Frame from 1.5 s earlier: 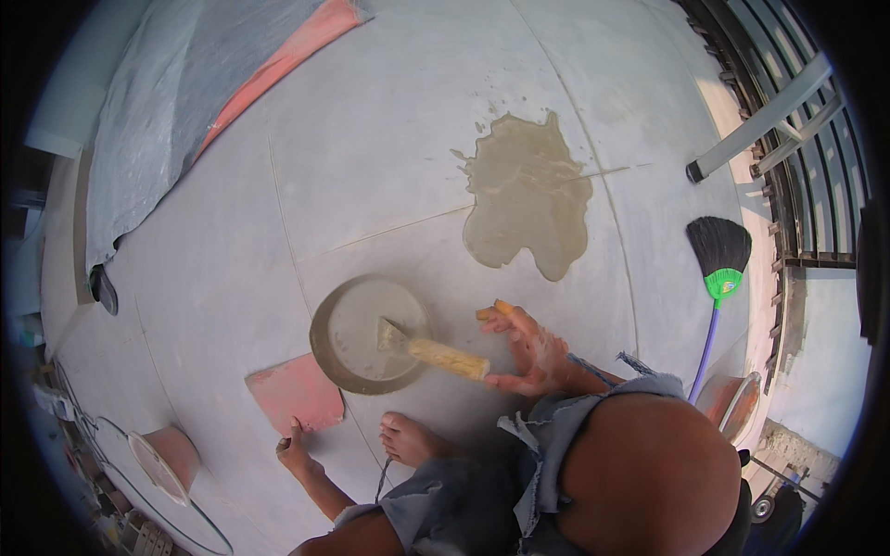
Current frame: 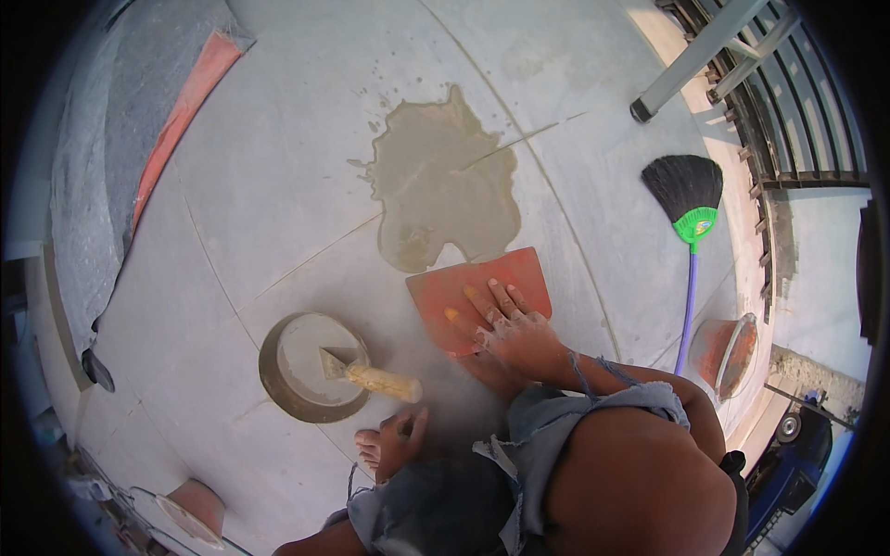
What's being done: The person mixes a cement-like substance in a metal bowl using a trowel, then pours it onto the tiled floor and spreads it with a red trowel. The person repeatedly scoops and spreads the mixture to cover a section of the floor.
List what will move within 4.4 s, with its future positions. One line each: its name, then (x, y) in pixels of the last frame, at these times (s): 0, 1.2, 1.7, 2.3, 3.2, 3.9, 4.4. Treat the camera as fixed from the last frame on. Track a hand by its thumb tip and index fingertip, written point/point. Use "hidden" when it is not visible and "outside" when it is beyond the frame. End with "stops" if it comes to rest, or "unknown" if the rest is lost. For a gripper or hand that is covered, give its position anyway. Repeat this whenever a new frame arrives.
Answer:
red plastic spreader: (480, 297) (498, 231) (507, 228) (499, 232) (569, 165) (497, 241) (472, 278)
left hand: (423, 414)/(420, 419) (440, 386)/(438, 379) (441, 383)/(439, 378) (441, 384)/(439, 379) (449, 380)/(445, 374) stops
right hand: (475, 348)/(454, 313) (507, 268)/(474, 245) (526, 258)/(491, 236) (525, 269)/(487, 250) (581, 153)/(588, 133) (547, 253)/(524, 233) (486, 321)/(460, 291)

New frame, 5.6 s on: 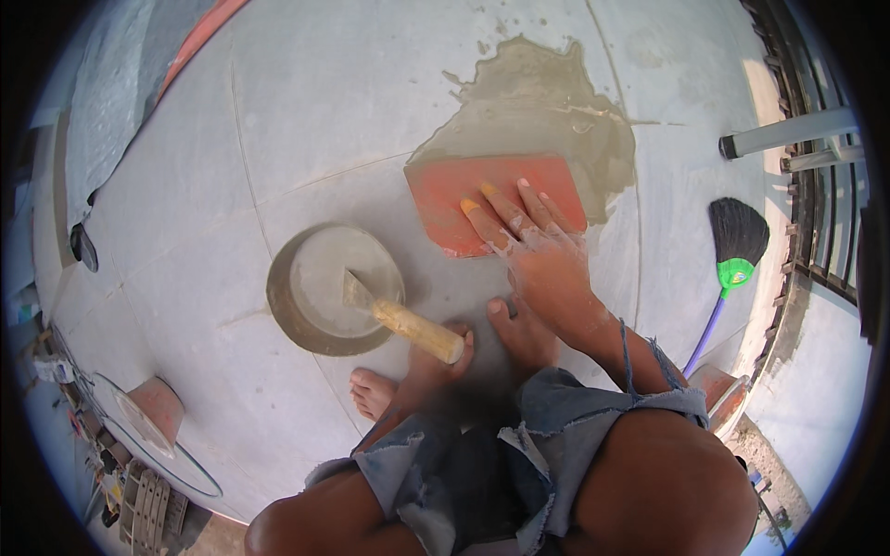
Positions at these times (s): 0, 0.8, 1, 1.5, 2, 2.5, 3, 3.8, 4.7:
red plastic spreader: (495, 203) (572, 211) (573, 183) (595, 239) (577, 191) (562, 198) (564, 212) (556, 182) (560, 195)
right hand: (512, 248)/(474, 203) (568, 251)/(556, 216) (573, 227)/(559, 190) (606, 278)/(583, 247) (592, 236)/(566, 202) (571, 241)/(548, 208) (570, 250)/(550, 219) (559, 225)/(543, 191) (566, 233)/(543, 196)

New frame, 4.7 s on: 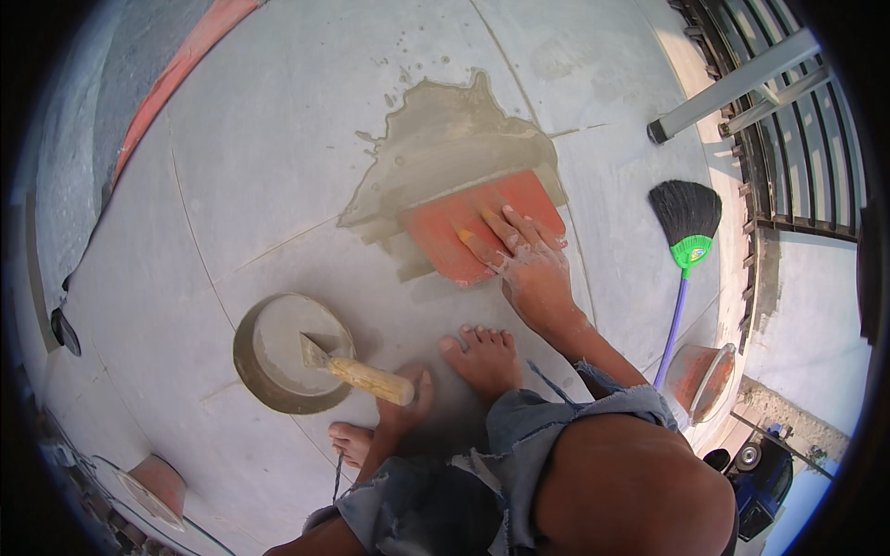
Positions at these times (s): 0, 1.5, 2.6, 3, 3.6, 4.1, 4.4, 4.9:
red plastic spreader: (484, 227) (587, 189) (574, 209) (520, 244) (563, 161) (546, 56) (485, 63) (359, 121)
right hand: (498, 261)/(468, 232) (611, 186)/(616, 170) (599, 213)/(609, 201) (545, 253)/(564, 237) (595, 151)/(611, 132) (549, 31)/(558, 12) (480, 32)/(487, 10) (338, 74)/(340, 39)

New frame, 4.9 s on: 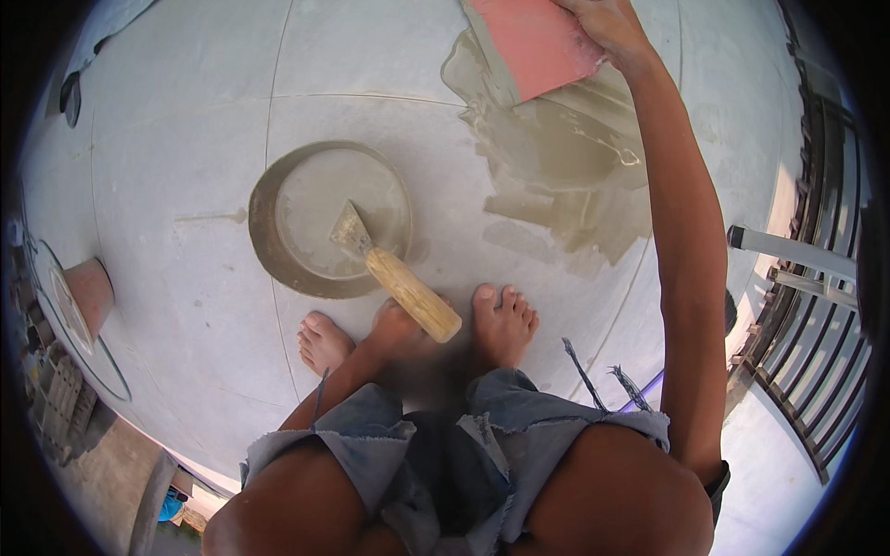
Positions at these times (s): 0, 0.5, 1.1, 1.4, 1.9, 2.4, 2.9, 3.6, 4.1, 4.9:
red plastic spreader: (535, 42) (678, 113) (605, 256) (598, 246) (584, 248) (511, 277) (552, 222) (579, 206) (578, 211) (580, 264)
round metal bowl with wooden-handled trowel: (331, 220) (331, 220) (333, 220) (336, 221) (275, 251) (212, 266) stops
left hand: (445, 320)/(443, 310) (433, 323)/(437, 302) (317, 279)/(309, 262) (316, 281)/(312, 261) (276, 315)/(269, 297) (231, 322)/(229, 311) (224, 319)/(237, 305) (325, 308)/(327, 285) (327, 296)/(328, 278) (324, 295)/(327, 280)
right hand: outside (715, 120)/(726, 114) (641, 264)/(651, 248) (633, 256)/(645, 237) (616, 259)/(631, 240) (542, 301)/(549, 279) (579, 250)/(579, 236) (607, 238)/(607, 226) (605, 242)/(609, 231) (610, 285)/(617, 275)

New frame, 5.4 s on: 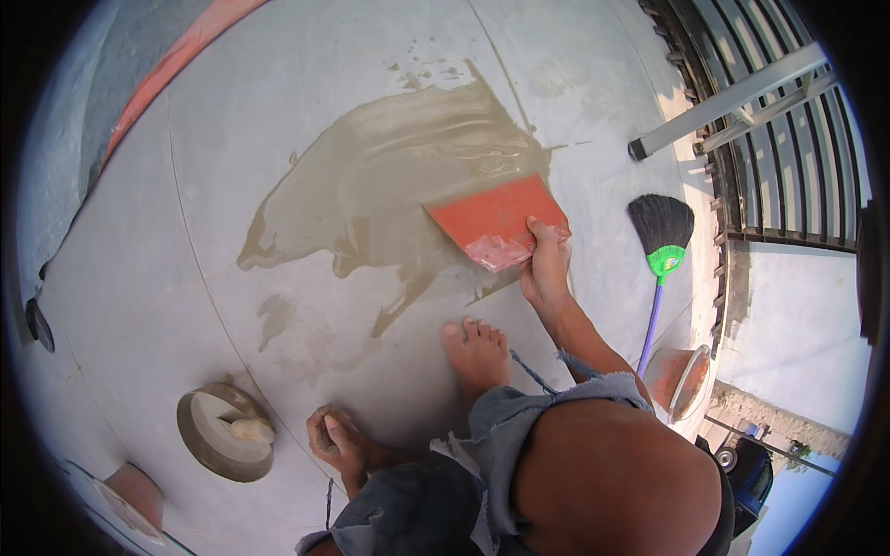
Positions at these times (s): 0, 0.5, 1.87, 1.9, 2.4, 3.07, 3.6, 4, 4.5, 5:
left hand: (328, 416)/(329, 406) (185, 545)/(198, 500) (383, 393)/(374, 372) (383, 394)/(374, 372) (384, 389)/(376, 369) stops

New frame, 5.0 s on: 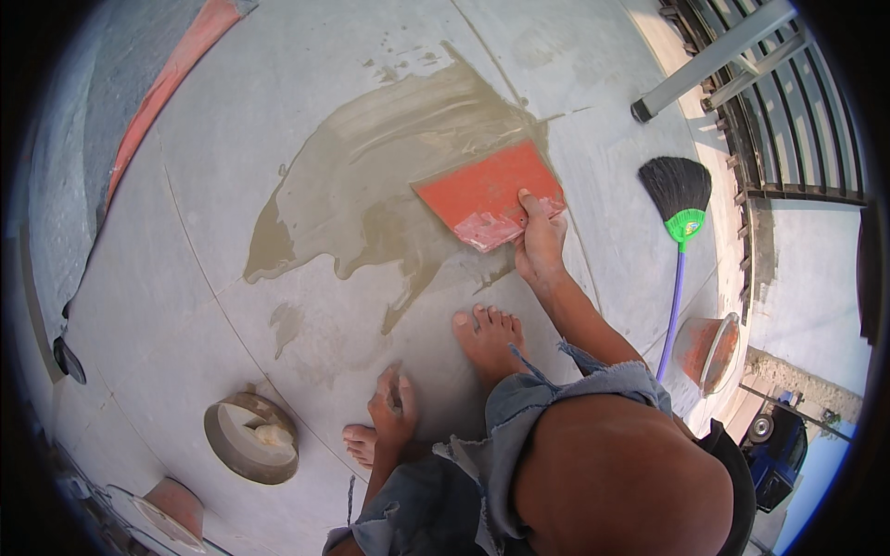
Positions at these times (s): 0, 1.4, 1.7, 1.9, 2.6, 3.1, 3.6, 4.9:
red plastic spreader: (489, 195) (535, 111) (536, 110) (533, 111) (535, 110) (534, 112) (513, 112) (354, 174)
right hand: (523, 191)/(524, 183) (556, 110)/(561, 100) (552, 111)/(558, 104) (552, 107)/(556, 103) (554, 112)/(560, 97) (550, 114)/(558, 96) (532, 112)/(538, 97) (373, 191)/(373, 165)

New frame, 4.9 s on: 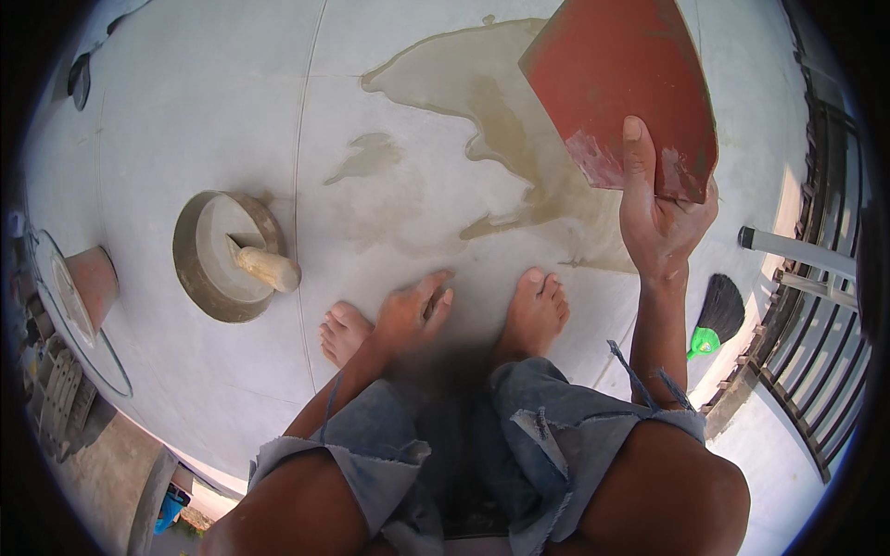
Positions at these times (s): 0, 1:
red plastic spreader: (623, 95) (471, 154)
right hand: (632, 124)/(640, 105) (447, 184)/(429, 129)

